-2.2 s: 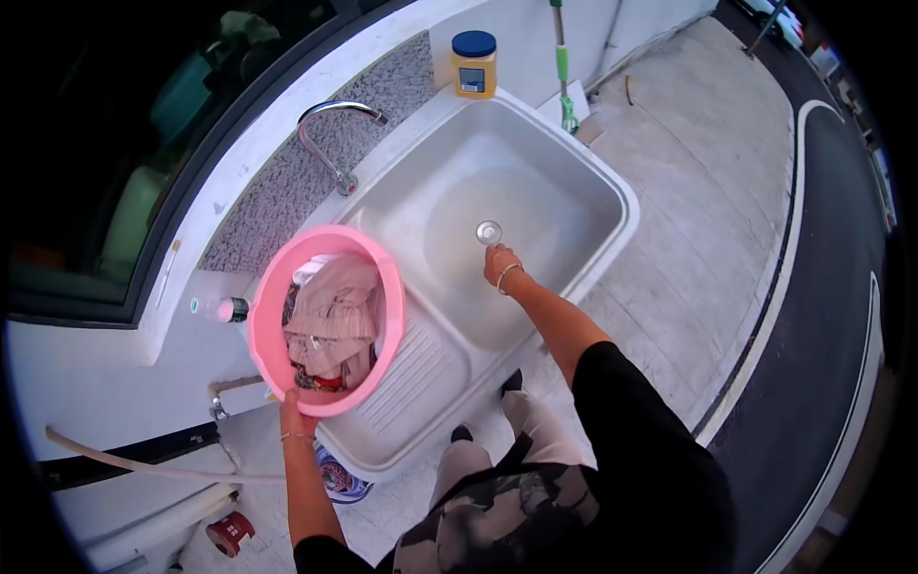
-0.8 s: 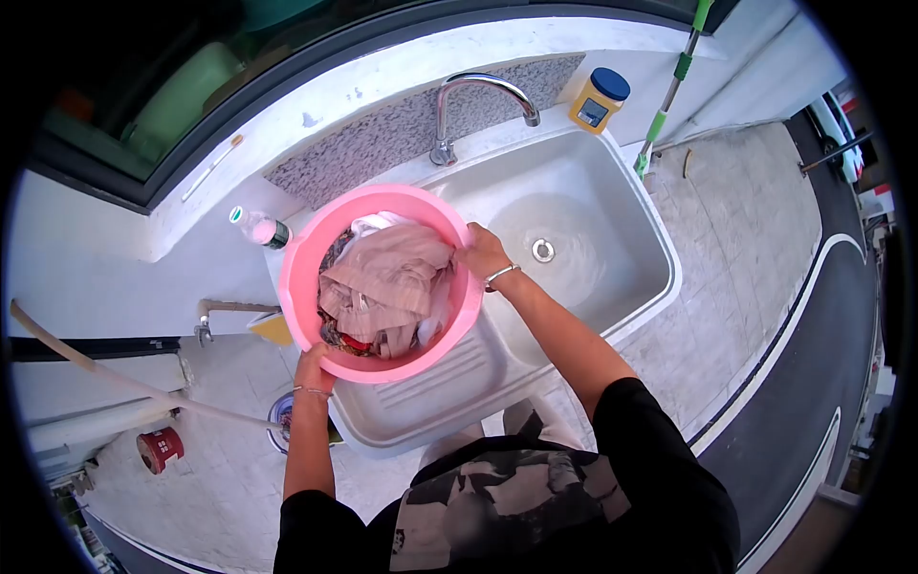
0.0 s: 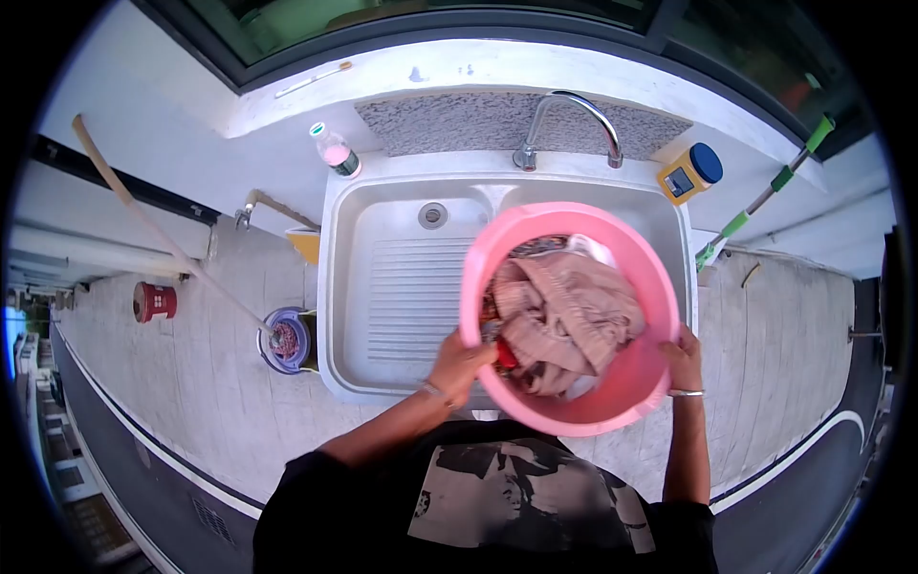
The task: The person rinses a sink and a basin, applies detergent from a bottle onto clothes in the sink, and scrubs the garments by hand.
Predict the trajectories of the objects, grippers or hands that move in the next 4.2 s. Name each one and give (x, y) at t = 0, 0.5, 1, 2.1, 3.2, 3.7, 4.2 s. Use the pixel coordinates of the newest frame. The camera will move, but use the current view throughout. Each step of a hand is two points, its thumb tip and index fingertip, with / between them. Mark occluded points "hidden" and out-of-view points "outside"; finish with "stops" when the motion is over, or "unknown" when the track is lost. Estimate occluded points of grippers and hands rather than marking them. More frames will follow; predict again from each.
pink plastic basin: (569, 317) (603, 294) stops
chrome gooseneck faucet: (567, 96) (567, 96) (567, 96) (535, 112) (534, 97) stops
beige-pink garment: (564, 316) (600, 294) (595, 291) (570, 284) stops
bunch of red, patterned and white clothes: (501, 344) (552, 296) (546, 296) (533, 274) hidden hidden hidden
left hand: (498, 352)/(495, 329) (546, 285)/(546, 278) (537, 290)/(532, 288) (449, 258)/(445, 233) (378, 359)/(381, 342) (367, 377)/(371, 361) (364, 385)/(368, 370)
right hand: (662, 346)/(660, 327) (657, 338)/(659, 330) (649, 337)/(654, 336) (519, 146)/(528, 162) (475, 245)/(473, 226) (451, 255)/(471, 221) (408, 226)/(434, 201)

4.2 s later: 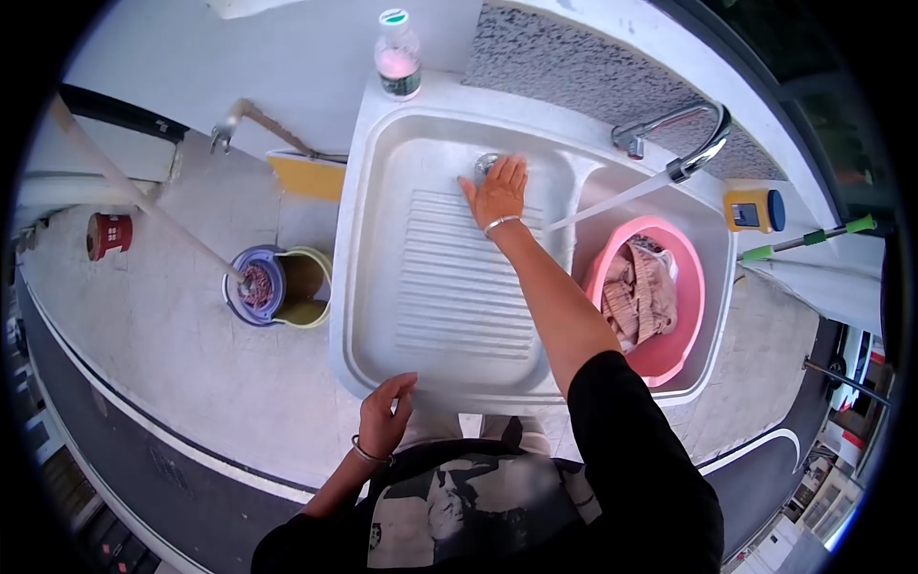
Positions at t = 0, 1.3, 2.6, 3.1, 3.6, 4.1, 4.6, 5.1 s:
left hand: (405, 397)/(412, 378) (368, 412)/(379, 404) (373, 412)/(380, 405) (374, 412)/(385, 408) (381, 411)/(389, 411) (382, 411)/(390, 411) (387, 414)/(395, 413) (395, 417)/(402, 417)
right hand: (463, 181)/(501, 157) (393, 258)/(407, 214) (457, 311)/(431, 273) (447, 342)/(423, 303) (567, 208)/(558, 219) (479, 328)/(474, 341) (523, 416)/(506, 387) (537, 373)/(566, 342)

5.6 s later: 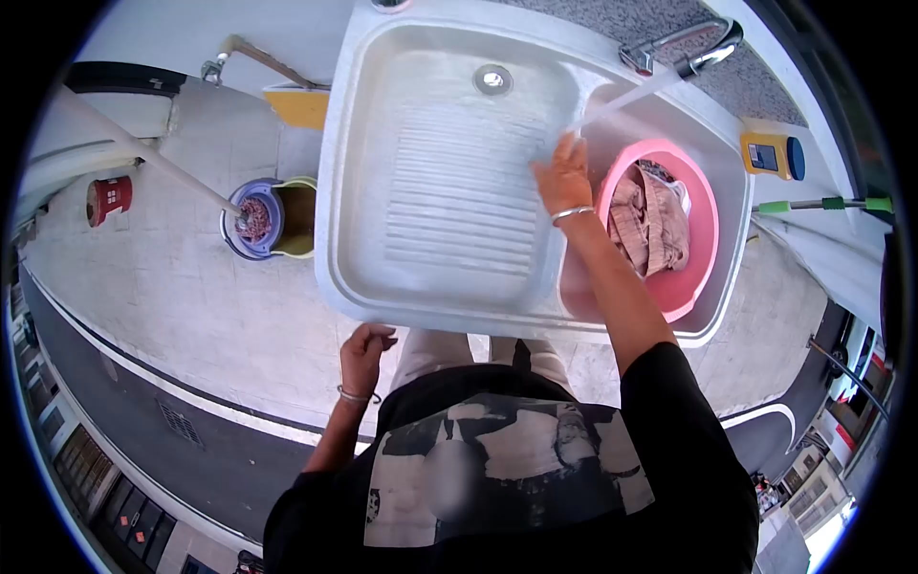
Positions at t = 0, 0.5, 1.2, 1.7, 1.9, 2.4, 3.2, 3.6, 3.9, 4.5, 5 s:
beige-pink garment: (650, 224) (650, 224) (650, 224) (650, 224) (650, 224) (650, 224) (650, 224) (653, 223) (687, 233) (735, 225) (545, 201)
bunch of red, patterned and white clothes: hidden hidden (604, 218) (604, 218) (604, 218) (604, 218) (604, 218) (604, 218) (604, 218) (604, 218) (630, 216)
left hand: (377, 338)/(387, 334) (350, 353)/(359, 345) (357, 344)/(367, 336) (368, 344)/(377, 336) (378, 351)/(388, 342) (376, 354)/(386, 344) (387, 347)/(398, 338) (460, 342)/(471, 338) (571, 318)/(575, 261) (703, 345)/(715, 142) (467, 251)/(422, 191)
right hand: (532, 160)/(565, 136) (322, 176)/(312, 129) (393, 248)/(375, 212) (437, 117)/(429, 86) (495, 111)/(501, 76) (503, 92)/(503, 80) (575, 178)/(570, 162) (626, 234)/(648, 199) (701, 225)/(702, 215) (664, 206)/(629, 116) (652, 208)/(669, 189)

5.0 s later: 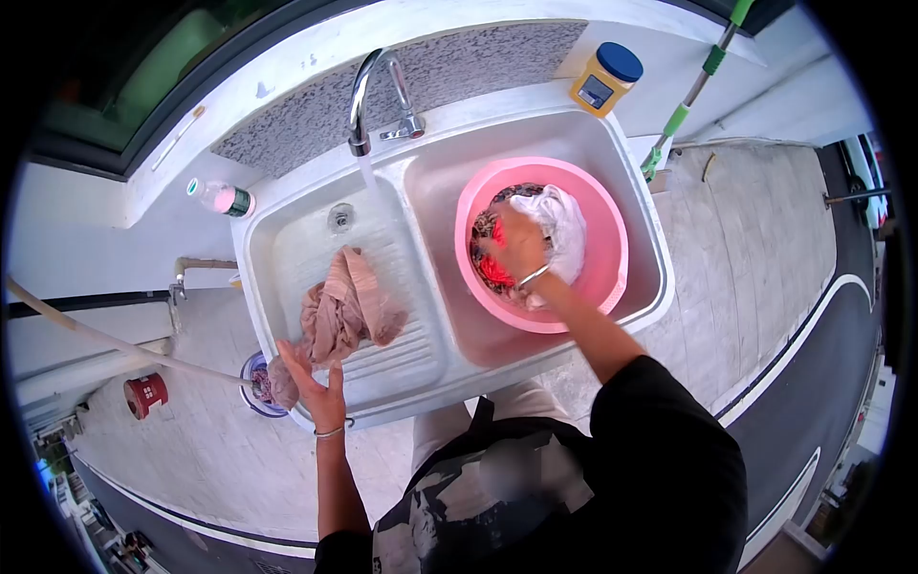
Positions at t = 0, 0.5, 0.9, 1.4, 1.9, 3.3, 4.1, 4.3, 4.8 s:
beige-pink garment: (341, 313) (317, 329) stops
bunch of red, patterned and white clothes: (522, 244) (526, 241) (535, 216) (330, 275) (357, 269) (346, 275) stops
left hand: (336, 365)/(283, 343) (352, 388)/(305, 356) (313, 373)/(283, 339) (278, 357)/(253, 323) (327, 294)/(313, 256) (347, 310)/(322, 268) (463, 267)/(457, 223) (466, 265)/(455, 219) (462, 251)/(451, 207)
right hand: (481, 241)/(491, 212) (526, 223)/(534, 208) (526, 204)/(518, 181) (308, 287)/(310, 234) (502, 259)/(501, 233) (400, 120)/(399, 120) (490, 238)/(486, 217) (535, 228)/(535, 206) (530, 222)/(531, 201)

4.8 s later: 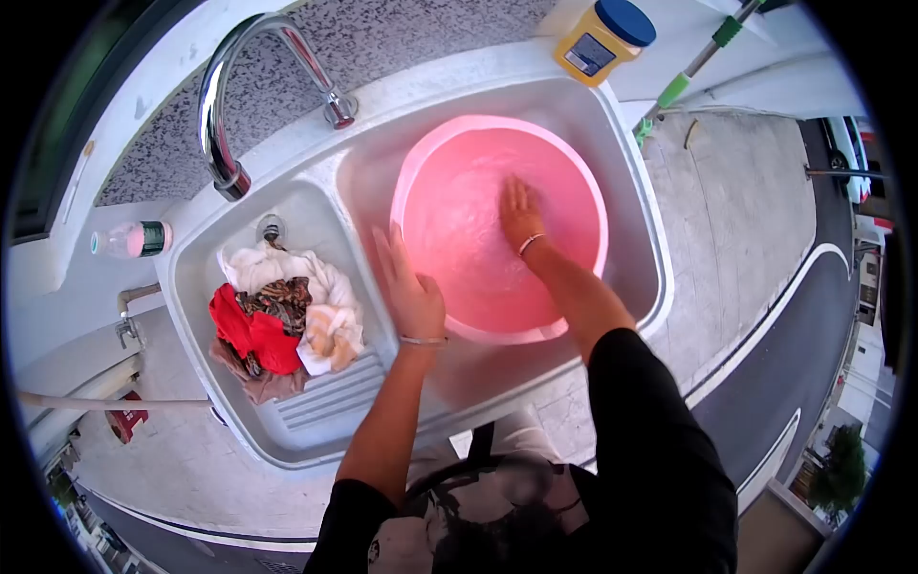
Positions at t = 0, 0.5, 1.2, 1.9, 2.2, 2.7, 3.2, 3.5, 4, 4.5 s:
pink plastic basin: (499, 230) (518, 236) (511, 229) (482, 264) (498, 250) (495, 249) (493, 246) (511, 243) (591, 338) (625, 357)
left hand: (416, 277)/(395, 224) (428, 231)/(454, 171) (427, 172)/(467, 119) (459, 297)/(401, 237) (461, 248)/(460, 160) (458, 249)/(454, 165) (446, 241)/(421, 168) (428, 223)/(389, 165) (574, 273)/(608, 173) (620, 253)/(617, 219)
right hand: (501, 214)/(502, 187) (490, 327)/(475, 309) (509, 334)/(492, 309) (465, 301)/(461, 287) (536, 310)/(527, 292) (482, 281)/(473, 257) (479, 294)/(472, 284) (505, 356)/(503, 321) (603, 279)/(605, 255) (639, 227)/(653, 211)

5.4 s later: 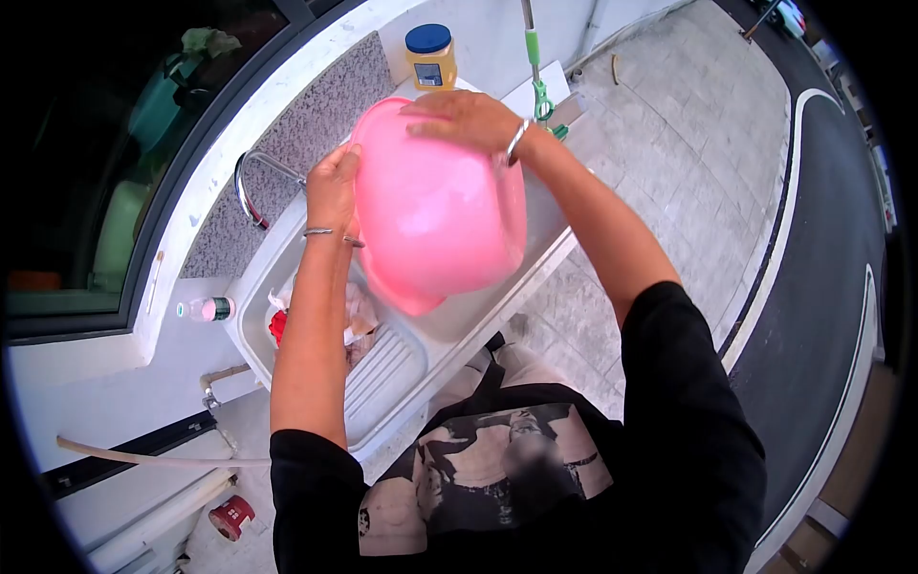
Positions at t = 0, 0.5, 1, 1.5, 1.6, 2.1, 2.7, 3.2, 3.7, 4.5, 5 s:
pink plastic basin: (438, 205) (434, 238) (425, 202) (453, 217) (448, 208) (444, 207) (448, 190) (459, 218) (429, 220) (417, 242) (440, 234)
left hand: (357, 147)/(365, 143) (339, 191)/(349, 188) (339, 198)/(345, 186) (370, 228)/(368, 204) (351, 239)/(352, 218) (354, 215)/(359, 220) (386, 201)/(389, 196) (399, 220)/(399, 208) (367, 222)/(374, 215) (330, 290)/(342, 276) (289, 186)/(297, 204)
right hand: (414, 137)/(407, 109) (492, 136)/(473, 156) (496, 171)/(506, 137) (428, 135)/(433, 126) (438, 106)/(448, 107) (416, 117)/(423, 107) (382, 171)/(393, 147) (389, 173)/(391, 153) (399, 232)/(376, 182) (485, 204)/(477, 206) (508, 202)/(498, 205)

